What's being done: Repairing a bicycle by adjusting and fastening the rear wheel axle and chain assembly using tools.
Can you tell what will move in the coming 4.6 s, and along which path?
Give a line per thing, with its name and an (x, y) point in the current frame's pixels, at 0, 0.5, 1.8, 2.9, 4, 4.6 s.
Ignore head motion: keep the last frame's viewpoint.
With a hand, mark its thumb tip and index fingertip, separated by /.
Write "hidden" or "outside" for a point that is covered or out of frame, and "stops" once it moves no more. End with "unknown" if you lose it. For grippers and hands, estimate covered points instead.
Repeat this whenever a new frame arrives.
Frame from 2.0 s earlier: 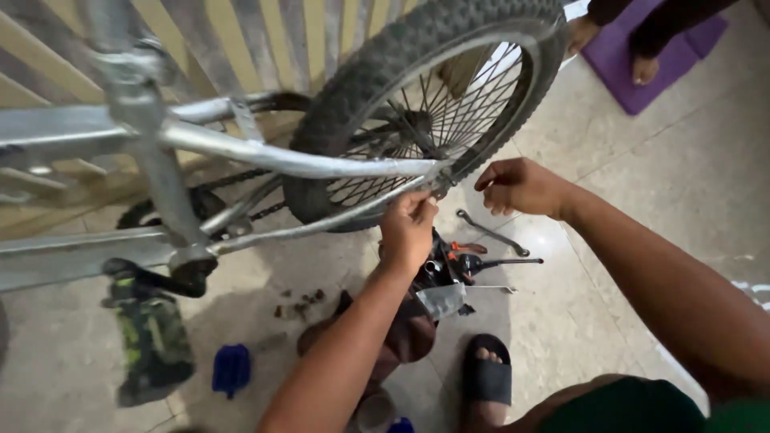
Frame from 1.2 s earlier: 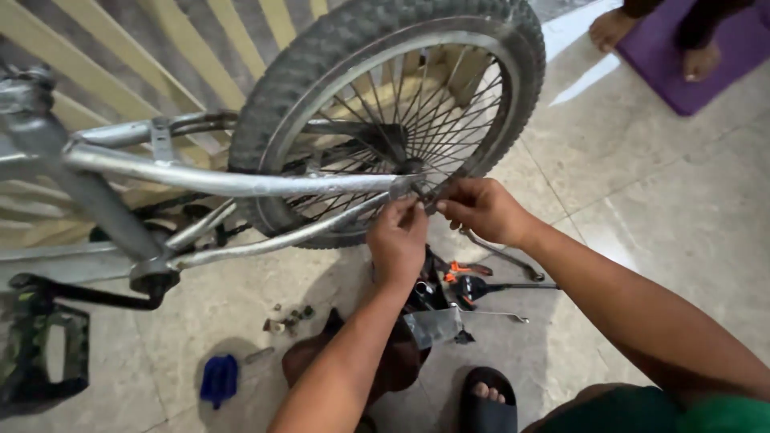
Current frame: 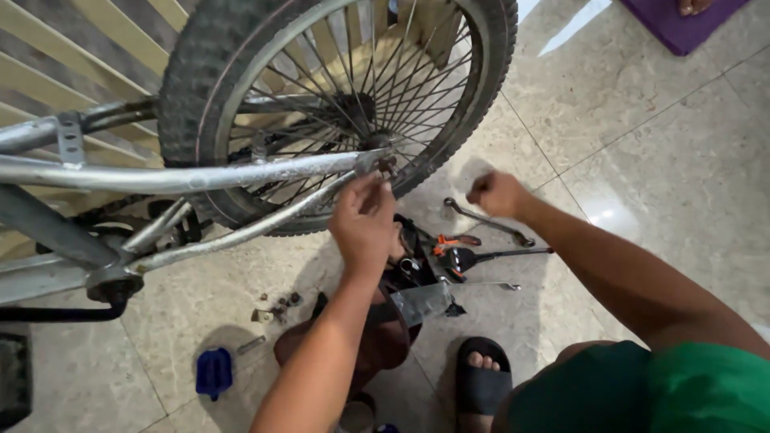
offset ring wrench: (487, 221) (474, 216) (375, 263) (430, 347) stops
black kickstand: (491, 256) (491, 256) (489, 254) (431, 212) (385, 211) (386, 208)
left hand: (386, 189)/(376, 178) (385, 221)/(373, 205) (373, 242)/(383, 237) (406, 222)/(392, 199) (385, 240)/(388, 230) (386, 239)/(389, 230)
right hand: (470, 198)/(472, 196) (478, 221)/(477, 215) (491, 257)/(486, 244) (423, 215)/(434, 214) (386, 207)/(386, 206) (403, 198)/(403, 170)

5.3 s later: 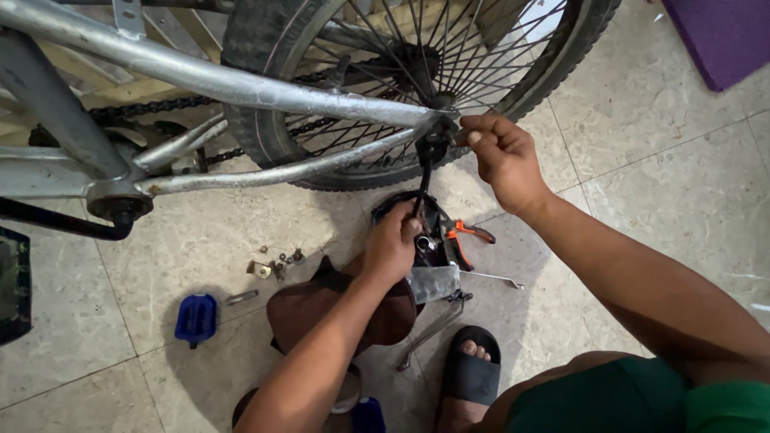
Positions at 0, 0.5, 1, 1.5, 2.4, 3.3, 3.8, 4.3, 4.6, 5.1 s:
black kickstand: (426, 180) (428, 180) (427, 182) (437, 195) (519, 229) (510, 245) stops
left hand: (415, 218)/(417, 206) (414, 216)/(419, 206) (415, 216)/(421, 205) (423, 227)/(422, 211) (294, 258)/(300, 248) (296, 242)/(306, 226) (293, 233)/(297, 225) (293, 230)/(298, 222) stops
right hand: (473, 136)/(464, 125) (467, 142)/(461, 135) (464, 142)/(460, 138) (478, 154)/(475, 151) (503, 224)/(513, 223) (345, 250)/(348, 243) (305, 239)/(305, 230) (314, 229)/(314, 233) (313, 224)/(309, 232) (313, 230)/(311, 231)

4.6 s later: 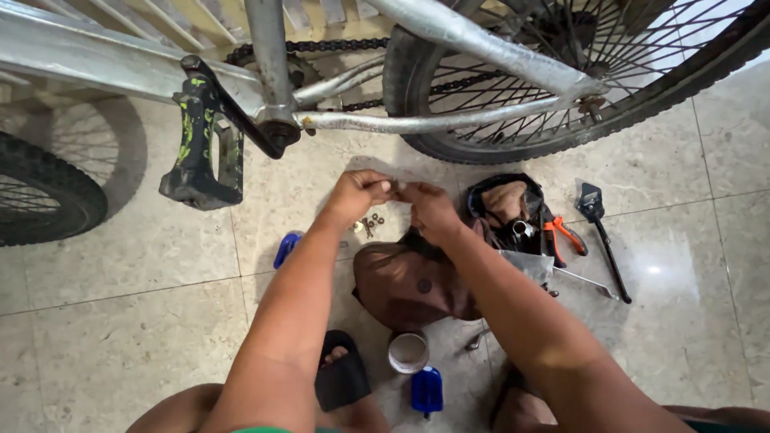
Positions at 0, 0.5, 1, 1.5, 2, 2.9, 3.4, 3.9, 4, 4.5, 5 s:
small metal nut: (396, 186) (395, 189) (394, 192) hidden hidden hidden hidden (411, 196) (411, 193) (419, 196) (447, 179)
short metal bolt: (390, 186) (388, 188) (386, 189) (380, 191) (379, 192) (375, 186) (372, 191) (372, 189) (372, 191) (374, 186) (376, 180)
flat metal washer: hidden hidden hidden (387, 188) (387, 189) (396, 185) (430, 187) stops
left hand: (388, 185)/(392, 182) (385, 183)/(390, 183) (379, 185)/(380, 184) (374, 187)/(377, 185) (373, 190)/(377, 187) (368, 183)/(369, 187) (369, 188)/(368, 185) (365, 187)/(361, 179) (369, 187)/(365, 178) (391, 202)/(400, 197) (442, 177)/(442, 170)
right hand: (405, 183)/(399, 191) (404, 189)/(401, 190) (397, 194)/(398, 189) (420, 206)/(417, 199) (411, 213)/(403, 199) (391, 199)/(396, 185) (420, 196)/(413, 181) (416, 197)/(417, 187) (414, 197)/(419, 187) (419, 197)/(421, 192) (445, 183)/(449, 177)

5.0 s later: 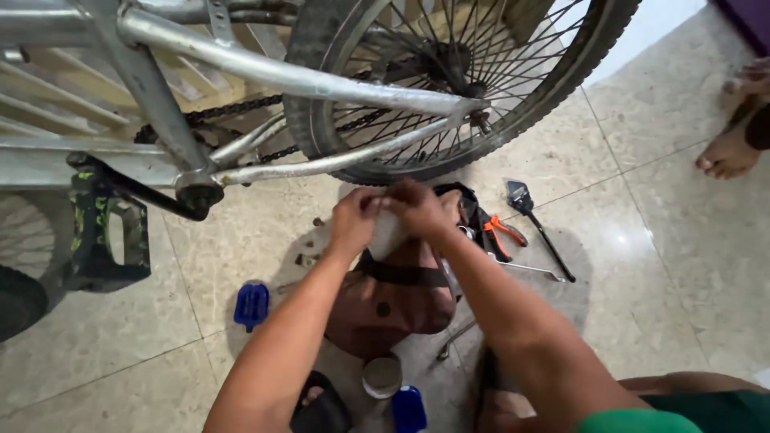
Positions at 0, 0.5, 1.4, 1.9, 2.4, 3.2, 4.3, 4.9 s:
small metal nut: (384, 201) (493, 151) (495, 119) stops
left hand: (379, 200)/(377, 194) (483, 161)/(486, 150) (488, 126)/(492, 124) (487, 125)/(484, 126) (483, 126)/(476, 128) (481, 128)/(475, 126) (484, 124)/(479, 121) (484, 123)/(480, 120)
right hand: (383, 205)/(386, 198) (500, 155)/(501, 152) (504, 122)/(504, 119) (504, 120)/(503, 114) (501, 123)/(498, 116) stops

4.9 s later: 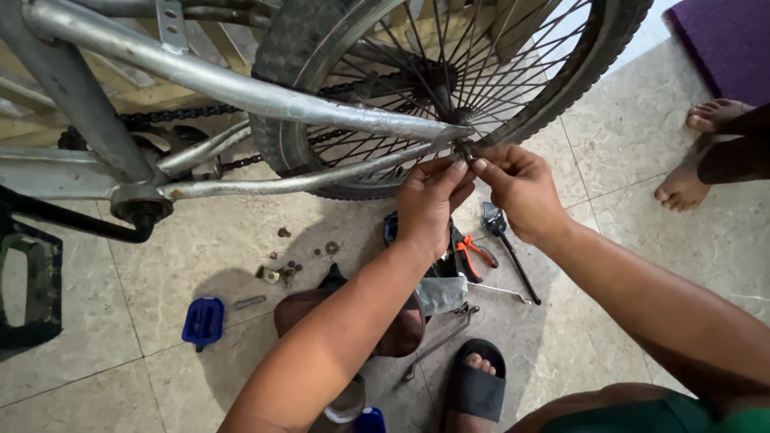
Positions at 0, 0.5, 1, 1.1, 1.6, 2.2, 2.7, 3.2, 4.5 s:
left hand: (460, 165)/(456, 159) (468, 182)/(464, 178) (470, 229)/(471, 225) (470, 232)/(469, 226) (468, 239)/(468, 235) (468, 247)/(471, 247) (455, 208)/(451, 178) (468, 203)/(452, 154) (466, 178)/(464, 169)
right hand: (478, 166)/(475, 161) (482, 157)/(480, 167) (473, 158)/(486, 162) (470, 156)/(483, 164) (492, 144)/(490, 153) (476, 162)/(474, 159) (485, 162)/(486, 178) (486, 155)/(484, 155) (483, 174)/(478, 175)

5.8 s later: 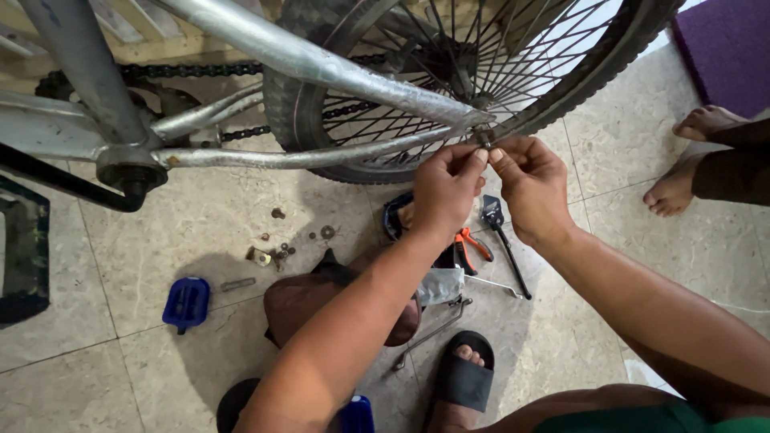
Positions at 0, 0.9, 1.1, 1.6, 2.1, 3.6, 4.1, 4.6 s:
small metal nut: (487, 147) (489, 154) (486, 156) (476, 147) (474, 152) (480, 157) (477, 156) (472, 151)
left hand: (483, 152)/(483, 152) (485, 159)/(487, 164) (473, 159)/(479, 164) (400, 227)/(412, 231) (367, 265)/(373, 257) (382, 284)/(384, 278) stops
right hand: (494, 152)/(497, 149) (497, 161)/(499, 156) (485, 167)/(496, 155) (465, 161)/(484, 149) (468, 165)/(484, 151) (473, 169)/(487, 161) (472, 165)/(486, 160) (476, 158)/(479, 155)

